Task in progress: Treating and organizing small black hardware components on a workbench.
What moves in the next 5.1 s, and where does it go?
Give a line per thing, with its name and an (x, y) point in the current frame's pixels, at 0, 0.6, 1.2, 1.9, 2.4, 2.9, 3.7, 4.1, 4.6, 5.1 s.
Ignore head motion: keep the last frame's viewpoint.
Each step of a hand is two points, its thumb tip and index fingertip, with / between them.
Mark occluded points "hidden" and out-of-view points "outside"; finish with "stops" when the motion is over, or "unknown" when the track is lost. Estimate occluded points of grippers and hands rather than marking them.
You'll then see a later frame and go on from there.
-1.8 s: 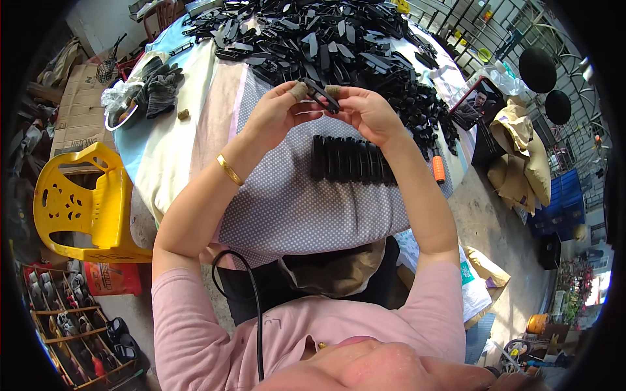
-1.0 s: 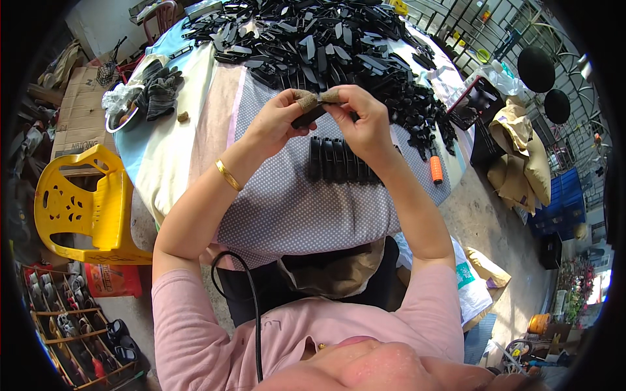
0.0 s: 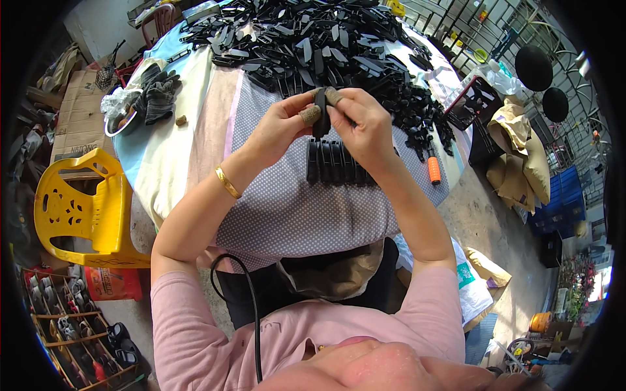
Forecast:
black plastic latch piece: (320, 112) (305, 131) (304, 163) (307, 158) stops
black plastic latch piece: hidden hidden hidden (371, 105) (360, 98) (352, 87) (353, 103) (312, 118) (295, 153) (300, 158)
left hand: (316, 110)/(324, 94) (300, 127)/(302, 119) (299, 155)/(299, 137) (341, 115)/(349, 110) (330, 93)/(337, 88) (319, 94)/(335, 90) (328, 106)/(335, 98) (296, 110)/(297, 118) (282, 144)/(285, 129) (274, 97)/(287, 88)
right hand: (333, 107)/(334, 99) (379, 97)/(378, 93) (371, 121)/(369, 119) (373, 102)/(373, 97) (364, 96)/(364, 89) (352, 104)/(351, 96) (338, 119)/(339, 105) (352, 108)/(348, 102) (354, 117)/(350, 113) (353, 112)/(349, 103)

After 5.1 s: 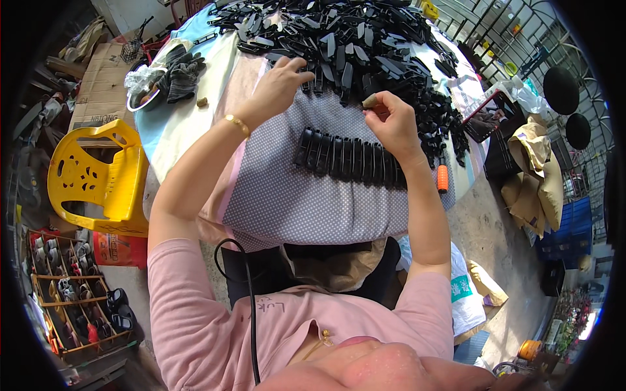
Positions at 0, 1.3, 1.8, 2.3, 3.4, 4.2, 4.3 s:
black plastic latch piece: (306, 81) (344, 118) (335, 115) (288, 128) (290, 156) stops
black plastic latch piece: hidden hidden hidden hidden (338, 94) (336, 115) (336, 116)
left hand: (294, 88)/(308, 81) (348, 114)/(351, 101) (338, 107)/(346, 97) (286, 119)/(294, 111) (344, 105)/(344, 85) (337, 100)/(352, 101) (337, 101)/(352, 101)
right hand: (368, 111)/(366, 102) (363, 114)/(365, 111) (346, 119)/(348, 109) (377, 106)/(385, 98) (379, 120)/(386, 118) (368, 105)/(365, 91) (367, 106)/(363, 92)

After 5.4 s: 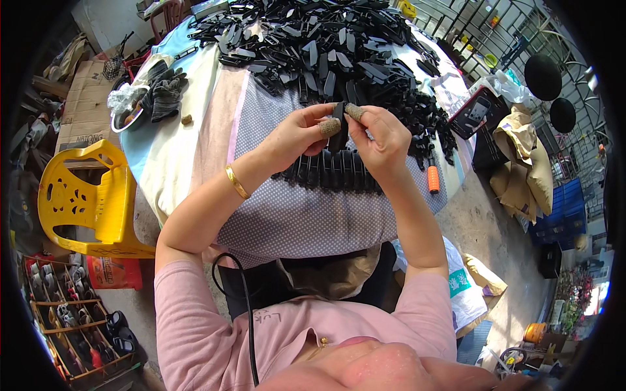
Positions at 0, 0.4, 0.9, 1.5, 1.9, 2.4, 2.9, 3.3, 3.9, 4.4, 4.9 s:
black plastic latch piece: (337, 128) (338, 123) (262, 136) (270, 158) stops
black plastic latch piece: hidden hidden hidden hidden (271, 83) (336, 113) (336, 129) (329, 131) (261, 155) stops
black plastic latch piece: hidden hidden hidden hidden hidden hidden hidden hidden hidden (305, 96) (314, 108)
left hand: (337, 121)/(344, 111) (330, 118)/(339, 111) (262, 130)/(259, 132) (268, 150)/(275, 126) (260, 87)/(266, 79) (319, 105)/(326, 97) (326, 122)/(331, 107) (321, 126)/(324, 122) (262, 144)/(263, 135) (297, 96)/(304, 91) (318, 114)/(322, 99)
right hand: (351, 116)/(354, 110) (337, 125)/(341, 114) (378, 113)/(382, 109) (379, 125)/(382, 123) (386, 120)/(385, 115) (357, 111)/(358, 102) (343, 123)/(346, 113) (327, 132)/(331, 122) (380, 139)/(381, 133) (370, 107)/(371, 101) (349, 114)/(350, 102)

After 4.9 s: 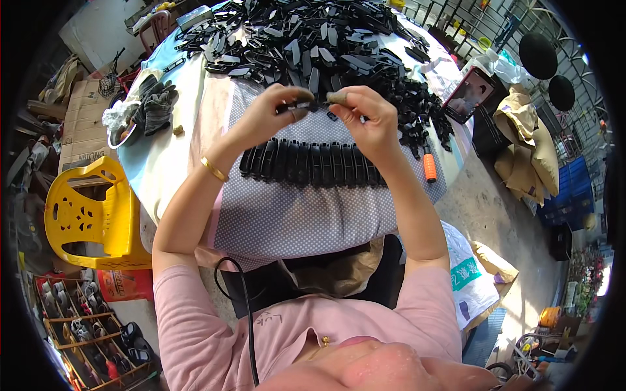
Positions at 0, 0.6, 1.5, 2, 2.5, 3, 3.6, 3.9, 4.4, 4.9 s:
black plastic latch piece: (296, 106) (289, 123) (291, 123) (294, 128) (288, 126) (222, 139) (235, 164) stops
black plastic latch piece: hidden hidden hidden hidden hidden hidden hidden (317, 93) (297, 101) (300, 121)
left hand: (304, 112)/(307, 95) (299, 100)/(310, 103) (305, 119)/(318, 110) (308, 125)/(316, 111) (302, 121)/(311, 120) (232, 130)/(233, 114) (264, 117)/(263, 105) (305, 87)/(321, 78) (301, 93)/(300, 88) (294, 102)/(310, 105)
right hand: (333, 108)/(332, 96) (317, 120)/(319, 112) (327, 108)/(329, 100) (321, 114)/(323, 107) (310, 131)/(313, 121) (371, 111)/(373, 105) (371, 115)/(370, 111) (366, 107)/(369, 103) (337, 101)/(340, 94) (320, 116)/(319, 108)

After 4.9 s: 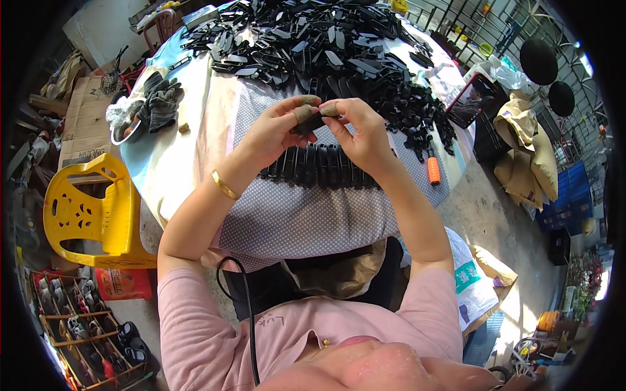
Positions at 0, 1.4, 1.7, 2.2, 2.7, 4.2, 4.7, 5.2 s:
black plastic latch piece: (309, 122) (307, 129) (316, 131) (305, 126) (226, 136) (235, 155) stops
black plastic latch piece: hidden hidden hidden hidden hidden (319, 125) (317, 129) (269, 103)
left hand: (304, 104)/(318, 107) (309, 120)/(322, 111) (310, 115)/(325, 112) (310, 118)/(318, 106) (231, 130)/(230, 119) (315, 110)/(327, 109) (318, 117)/(330, 113) (271, 110)/(273, 104)
right hand: (329, 118)/(329, 110) (332, 117)/(335, 113) (331, 120)/(338, 118) (314, 132)/(317, 119) (380, 129)/(384, 123) (339, 112)/(341, 104) (330, 119)/(333, 110) (358, 102)/(357, 91)

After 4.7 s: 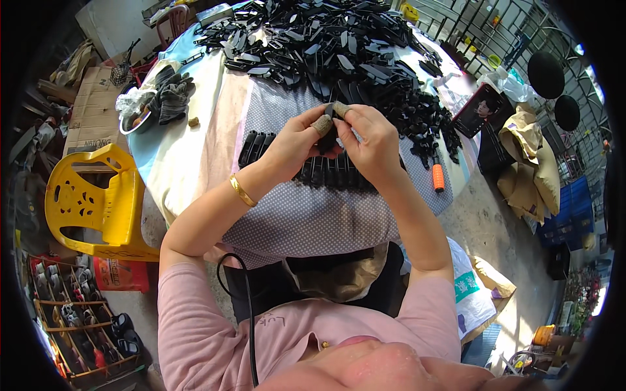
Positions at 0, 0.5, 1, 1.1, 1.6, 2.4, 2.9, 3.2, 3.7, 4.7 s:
black plastic latch piece: (328, 129) (281, 101) (234, 148) (231, 152) (233, 151) stops
black plastic latch piece: hidden hidden hidden hidden (331, 99) (327, 119) (331, 121) (337, 130) (326, 123) (228, 148)
left hand: (328, 118)/(340, 115) (282, 108)/(284, 103) (241, 142)/(242, 131) (239, 143)/(238, 137) (326, 106)/(332, 95) (335, 128)/(335, 112) (330, 120)/(339, 115) (333, 124)/(340, 111) (324, 116)/(332, 103) (229, 140)/(232, 133)
right hand: (340, 120)/(343, 112) (368, 106)/(367, 95) (368, 132)/(377, 129) (370, 133)/(379, 130) (371, 117)/(370, 110) (342, 118)/(340, 106) (349, 114)/(348, 104) (349, 116)/(350, 109) (337, 126)/(333, 115) (364, 122)/(368, 119)

